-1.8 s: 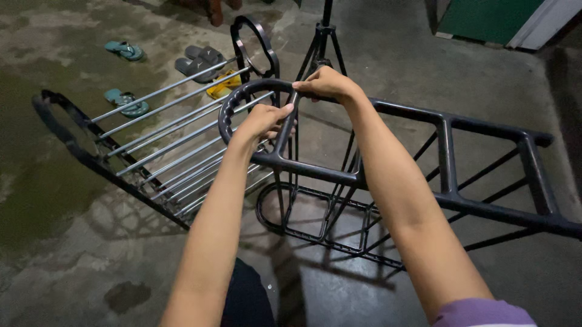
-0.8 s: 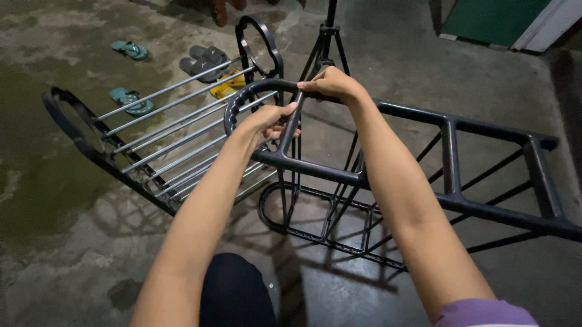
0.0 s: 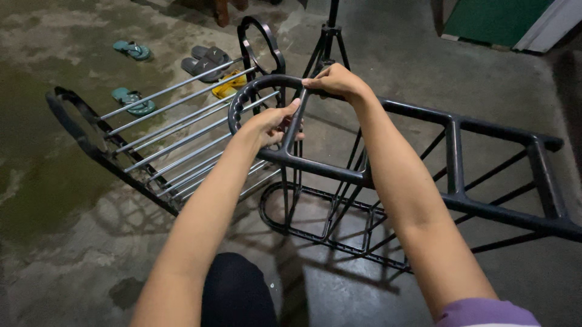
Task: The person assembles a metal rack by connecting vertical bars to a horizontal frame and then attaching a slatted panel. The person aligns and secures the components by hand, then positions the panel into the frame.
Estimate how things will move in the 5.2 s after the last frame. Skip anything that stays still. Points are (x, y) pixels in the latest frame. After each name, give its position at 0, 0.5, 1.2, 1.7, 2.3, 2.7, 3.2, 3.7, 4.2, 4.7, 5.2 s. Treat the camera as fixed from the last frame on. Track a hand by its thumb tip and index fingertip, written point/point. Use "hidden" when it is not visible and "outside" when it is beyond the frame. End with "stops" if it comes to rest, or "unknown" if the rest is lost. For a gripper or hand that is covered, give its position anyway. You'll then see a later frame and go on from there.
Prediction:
black ladder-shaped rack frame: (375, 168) (374, 168) (372, 168) (373, 169) (372, 168) (369, 159) (369, 162) (366, 161) (372, 160) (375, 158) (371, 155)
left hand: (298, 99)/(299, 120) (293, 101)/(298, 116) (289, 121)/(299, 120) (292, 129)/(297, 123) (300, 112)/(298, 123) (299, 109)/(289, 112) (372, 123)/(370, 128) (370, 124)/(361, 128) (371, 125)/(360, 121) (412, 132)/(403, 117) (447, 153)/(437, 154)
right hand: (303, 85)/(312, 89) (301, 85)/(308, 90) (303, 84)/(310, 88) (303, 85)/(310, 91) (303, 87)/(311, 93) (367, 95)/(374, 93) (374, 134)/(365, 133) (402, 130)/(402, 120) (453, 144)/(448, 146) (452, 146)/(442, 151) (529, 155)/(553, 155)

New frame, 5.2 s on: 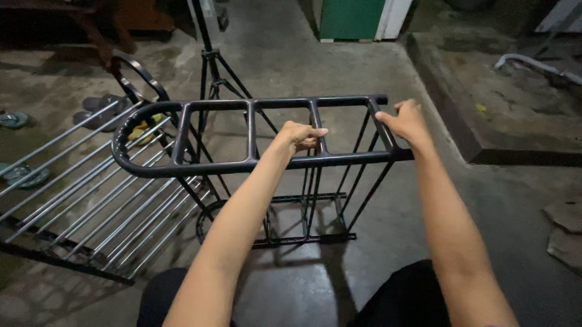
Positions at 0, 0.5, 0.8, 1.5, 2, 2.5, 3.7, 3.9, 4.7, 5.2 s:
left hand: (323, 132)/(317, 135) (322, 127)/(317, 128) (318, 119)/(315, 129) (317, 114)/(313, 108) (313, 117)/(309, 114) (308, 112)/(308, 111) (311, 113)/(307, 112) (314, 114)/(308, 112) (249, 115)/(249, 112) (251, 111)/(254, 105)
right hand: (377, 115)/(394, 111) (371, 118)/(379, 120) (341, 100)/(348, 84) (307, 92)/(317, 100) (306, 90)/(317, 102) (301, 90)/(317, 102) (304, 93)/(314, 98) (303, 93)/(317, 101) (242, 97)/(253, 101) (244, 94)/(255, 98)

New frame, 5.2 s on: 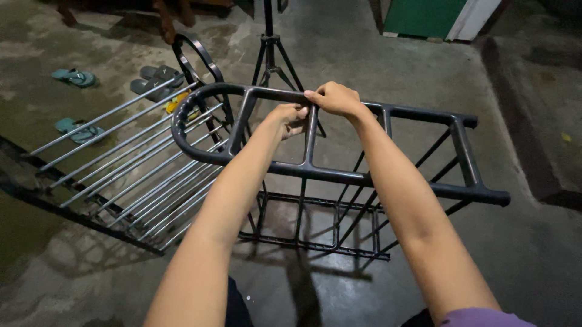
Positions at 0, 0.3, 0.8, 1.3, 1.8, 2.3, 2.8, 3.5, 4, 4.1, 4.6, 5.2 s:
left hand: (306, 111)/(310, 105) (306, 111)/(308, 109) (305, 119)/(307, 112) (302, 120)/(301, 114) (300, 120)/(301, 117) (304, 117)/(305, 112) (303, 118)/(305, 114) (224, 110)/(232, 108) (249, 102)/(248, 101) (249, 103)/(247, 104) (247, 103)/(247, 102) (251, 106)/(243, 112)
right hand: (305, 95)/(315, 100) (304, 97)/(315, 101) (303, 99)/(314, 107) (301, 98)/(313, 105) (301, 100)/(313, 106) (303, 98)/(314, 108) (302, 102)/(313, 106) (301, 102)/(310, 104) (247, 95)/(255, 100) (244, 95)/(250, 100) (245, 97)/(252, 100) (248, 99)/(255, 103)

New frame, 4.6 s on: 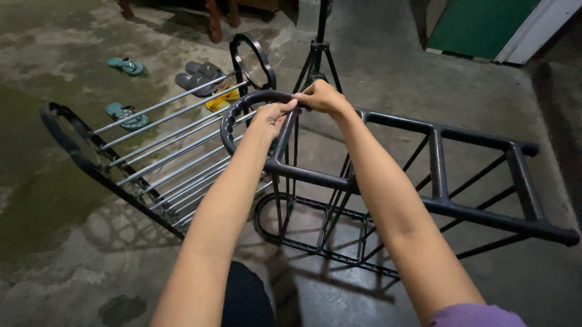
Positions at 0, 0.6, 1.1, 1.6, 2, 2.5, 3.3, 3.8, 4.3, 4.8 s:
black ladder-shaped rack frame: (364, 173) (363, 171) (361, 168) (364, 168) (363, 169) (362, 166) (365, 164) (367, 164) (361, 162) (353, 159)
left hand: (295, 102)/(294, 102) (300, 105)/(290, 110) (297, 113)/(288, 114) (298, 114)/(290, 120) (309, 90)/(303, 81) (310, 107)/(305, 88) (314, 105)/(306, 85) (444, 149)/(440, 124) (452, 168)/(453, 143) (505, 132)/(499, 124)
right hand: (295, 97)/(300, 100) (298, 98)/(303, 103) (300, 98)/(303, 94) (345, 96)/(357, 82) (344, 97)/(356, 84) (388, 83)/(381, 117) (434, 137)/(432, 164) (521, 120)/(525, 102) (518, 137)/(504, 147) (492, 156)/(487, 145)

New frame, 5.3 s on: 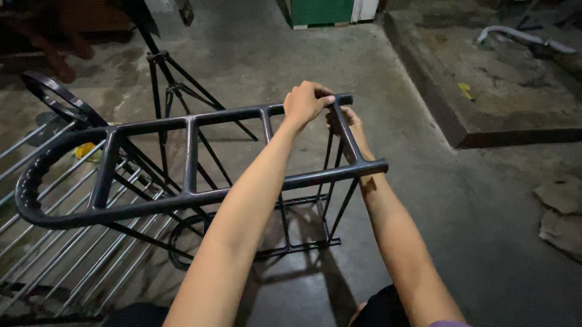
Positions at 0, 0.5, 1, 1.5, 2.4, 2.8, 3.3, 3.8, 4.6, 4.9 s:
black ladder-shaped rack frame: (218, 173) (218, 175) (216, 175) (217, 176) (215, 175) (214, 176) (213, 172) (225, 168) (194, 194) (204, 191)
left hand: (332, 101)/(330, 95) (326, 105)/(334, 88) (325, 106)/(332, 88) (325, 107)/(332, 89) (323, 108)/(332, 91) (323, 108)/(330, 92) (324, 107)/(328, 91) (297, 103)/(300, 87) (62, 222)/(11, 234) (68, 219)/(41, 227)
right hand: (333, 116)/(331, 109) (333, 115)/(333, 109) (342, 106)/(334, 105) (333, 111)/(332, 107) (336, 110)/(333, 107) (332, 111)/(329, 107) (360, 106)/(354, 101) (315, 120)/(328, 88) (76, 119)/(131, 158) (108, 167)/(136, 187)

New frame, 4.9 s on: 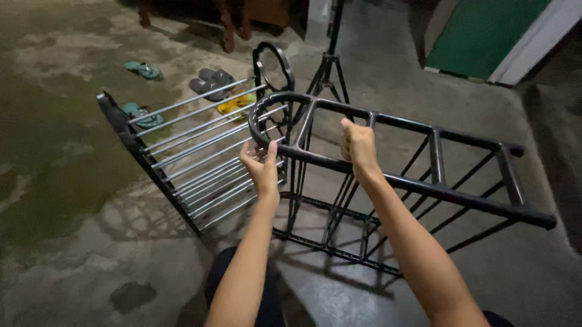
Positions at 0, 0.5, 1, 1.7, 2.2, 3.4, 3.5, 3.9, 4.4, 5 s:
black ladder-shaped rack frame: (368, 167) (371, 169) (369, 165) (370, 163) (369, 164) (386, 158) (389, 160) (386, 159) stops
left hand: (274, 145)/(249, 143) (280, 149)/(257, 134) (279, 149)/(257, 132) (280, 146)/(258, 128) (280, 145)/(266, 123) (354, 153)/(360, 136) (360, 150)/(365, 133) (385, 142)/(388, 125) (383, 151)/(385, 138) (377, 154)/(386, 139)
right hand: (343, 119)/(354, 140) (305, 68)/(303, 100) (285, 72)/(289, 94) (285, 89)/(300, 66) (346, 97)/(364, 76) (522, 103)/(508, 135) (485, 129)/(473, 160) (554, 72)/(529, 109) (472, 42)/(455, 70) (461, 96)/(492, 67)

